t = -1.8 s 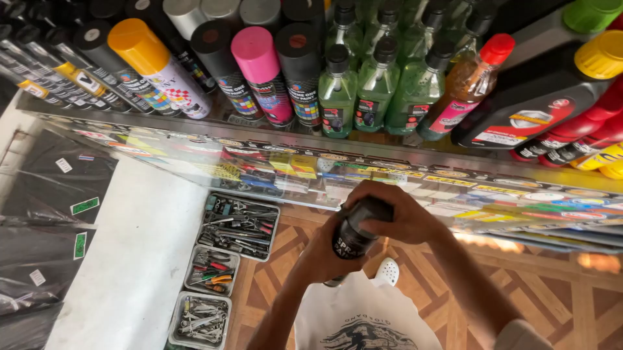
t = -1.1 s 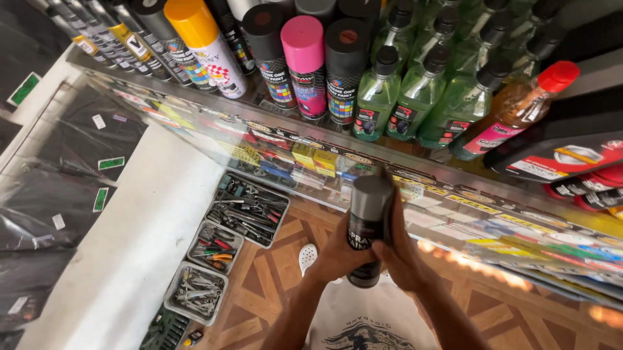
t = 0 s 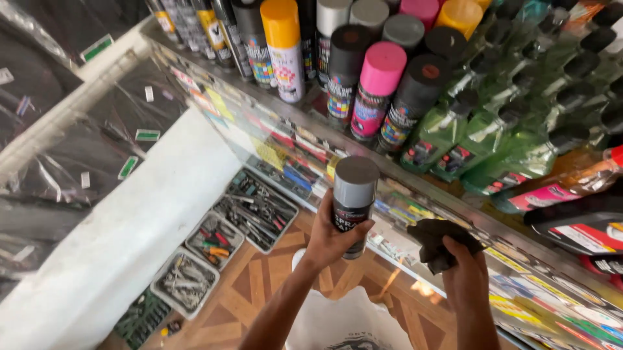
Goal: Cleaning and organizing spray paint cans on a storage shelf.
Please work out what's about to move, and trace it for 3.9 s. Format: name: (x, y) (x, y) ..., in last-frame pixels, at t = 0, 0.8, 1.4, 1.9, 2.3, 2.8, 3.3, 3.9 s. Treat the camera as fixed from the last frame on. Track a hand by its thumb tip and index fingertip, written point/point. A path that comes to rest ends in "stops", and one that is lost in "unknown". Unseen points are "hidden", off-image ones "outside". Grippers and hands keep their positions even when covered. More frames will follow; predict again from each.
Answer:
black spray paint can with gray cap: (353, 205) (313, 172) (315, 142) (318, 65) (316, 50) (321, 47) stops
black spray paint can with silver cap: (329, 34) (329, 34) (329, 34) (329, 34) (329, 34) (329, 34) (329, 34) outside
dark wiping cloth: (440, 243) (327, 156) (351, 140) (335, 33) hidden hidden hidden hidden
left hand: (368, 226)/(355, 193) (308, 190)/(318, 157) (311, 159)/(308, 129) (316, 98)/(315, 55) (310, 75)/(294, 24) (308, 48)/(301, 9) (305, 48)/(302, 10) (311, 45)/(312, 14)
right hand: (450, 243)/(445, 227) (308, 188)/(327, 155) (340, 145)/(347, 122) (323, 62)/(315, 27) (327, 45)/(319, 11) (326, 45)/(330, 17) (320, 12)/outside (362, 20)/outside

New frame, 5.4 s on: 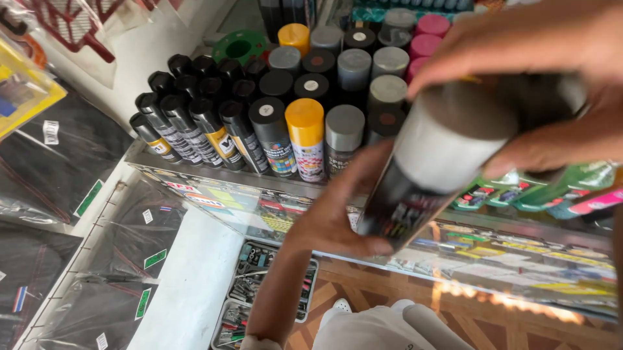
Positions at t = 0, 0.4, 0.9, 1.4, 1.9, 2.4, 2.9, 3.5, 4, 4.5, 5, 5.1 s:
black spray paint can with silver cap: (428, 170) (393, 276) outside (531, 277) (584, 291) (524, 302) (485, 302) (471, 289) (481, 294) (491, 305) (499, 316) (485, 301)
dark wiping cloth: hidden (453, 249) (451, 319) (522, 306) (538, 303) (513, 307) (487, 303) (463, 302) (474, 301) (488, 307) (497, 314) (476, 317)
left hand: (390, 246)/(397, 159) (395, 314)/(400, 274) outside (509, 294)/(493, 262) (532, 319)/(519, 273) (474, 300)/(467, 266) (441, 293)/(441, 269) (429, 280)/(437, 263) (439, 286)/(444, 266) (441, 289)/(455, 279) (462, 301)/(462, 280) (446, 291)/(445, 269)

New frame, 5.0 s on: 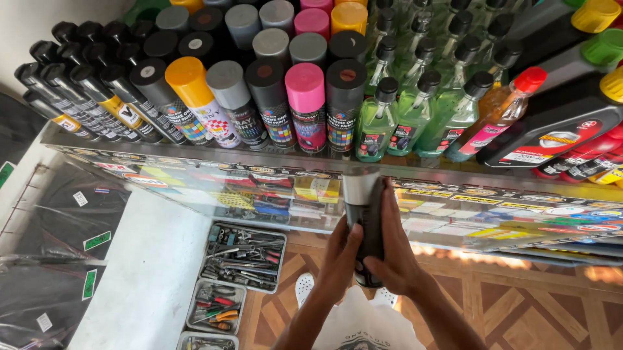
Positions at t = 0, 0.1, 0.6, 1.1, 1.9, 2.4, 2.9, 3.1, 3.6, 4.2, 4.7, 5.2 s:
black spray paint can with silver cap: (365, 226) (357, 216) (366, 223) (387, 227) (410, 236) (431, 247) (423, 244) (395, 234) (340, 227) (325, 223) (325, 219) (335, 224)
dark wiping cloth: (374, 228) (359, 234) (370, 238) (396, 227) (438, 290) (451, 259) (434, 245) (412, 278) (356, 275) (338, 279) (339, 278) (336, 271)
left hand: (356, 226)/(365, 211) (344, 219)/(351, 204) (351, 222)/(367, 207) (374, 227)/(376, 208) (386, 234)/(395, 222) (403, 246)/(418, 241) (404, 243)/(409, 229) (387, 231)/(388, 215) (327, 223)/(347, 215) (324, 226)/(331, 213) (324, 225)/(325, 211) (319, 224)/(338, 215)
right hand: (367, 260)/(380, 193) (354, 277)/(363, 216) (362, 275)/(379, 210) (386, 267)/(396, 202) (440, 320)/(431, 257) (455, 294)/(449, 226) (427, 279)/(429, 219) (416, 314)/(411, 253) (351, 303)/(358, 244) (337, 311)/(344, 249) (336, 314)/(341, 249) (334, 306)/(338, 245)

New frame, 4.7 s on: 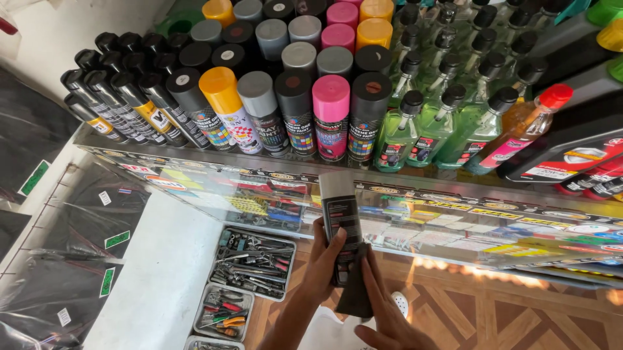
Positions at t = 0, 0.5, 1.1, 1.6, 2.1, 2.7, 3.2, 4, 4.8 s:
black spray paint can with silver cap: (342, 227) (351, 233) (351, 235) (354, 240) (361, 243) (358, 242) (358, 244) (344, 237) (373, 258)
dark wiping cloth: (356, 288) (354, 280) (364, 283) (360, 282) (369, 270) (368, 286) (371, 274) (380, 294) (418, 238)
left hand: (341, 234)/(341, 220) (335, 233)/(354, 224) (348, 240)/(351, 221) (346, 240)/(353, 226) (354, 245)/(354, 225) (357, 245)/(357, 225) (359, 243)/(365, 229) (359, 239)/(350, 226) (381, 269)/(375, 238)
right hand: (355, 324)/(358, 258) (352, 316)/(355, 255) (365, 323)/(360, 262) (363, 322)/(360, 260) (370, 316)/(372, 252) (370, 326)/(370, 258) (372, 312)/(372, 244) (395, 317)/(373, 258) (425, 271)/(404, 229)

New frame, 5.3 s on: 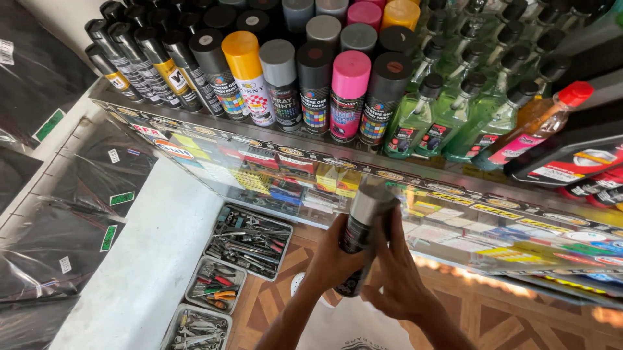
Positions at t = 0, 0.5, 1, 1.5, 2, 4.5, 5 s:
black spray paint can with silver cap: (360, 239) (349, 256) (342, 216) (345, 189) (363, 189) outside outside
dark wiping cloth: (383, 224) (370, 223) (365, 221) (380, 235) (402, 242) hidden hidden
left hand: (371, 253)/(360, 227) (364, 269)/(357, 239) (354, 226)/(343, 197) (358, 200)/(335, 177) (377, 201)/(353, 174) outside outside
right hand: (365, 277)/(378, 213) (370, 253)/(364, 210) (354, 266)/(361, 211) (405, 257)/(364, 223) (421, 235)/(403, 231) unknown

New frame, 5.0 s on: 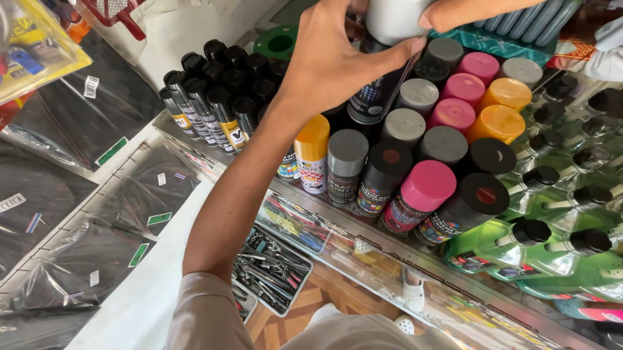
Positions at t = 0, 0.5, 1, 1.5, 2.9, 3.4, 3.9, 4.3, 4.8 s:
black spray paint can with silver cap: (385, 58) (383, 75) (373, 111) stops
black spray paint can with gray cap: hidden hidden hidden hidden (381, 80) (415, 100) (484, 141) (417, 273) (461, 346)
dark wiping cloth: hidden hidden hidden hidden hidden hidden outside (552, 271) outside
left hand: (412, 49)/(384, 4) (405, 86)/(358, 47) (371, 115)/(343, 52) (375, 123)/(346, 70) (373, 124)/(370, 119) (378, 125)/(370, 119) (409, 219)/(444, 119) (417, 311)/(423, 259) outside/(442, 313)

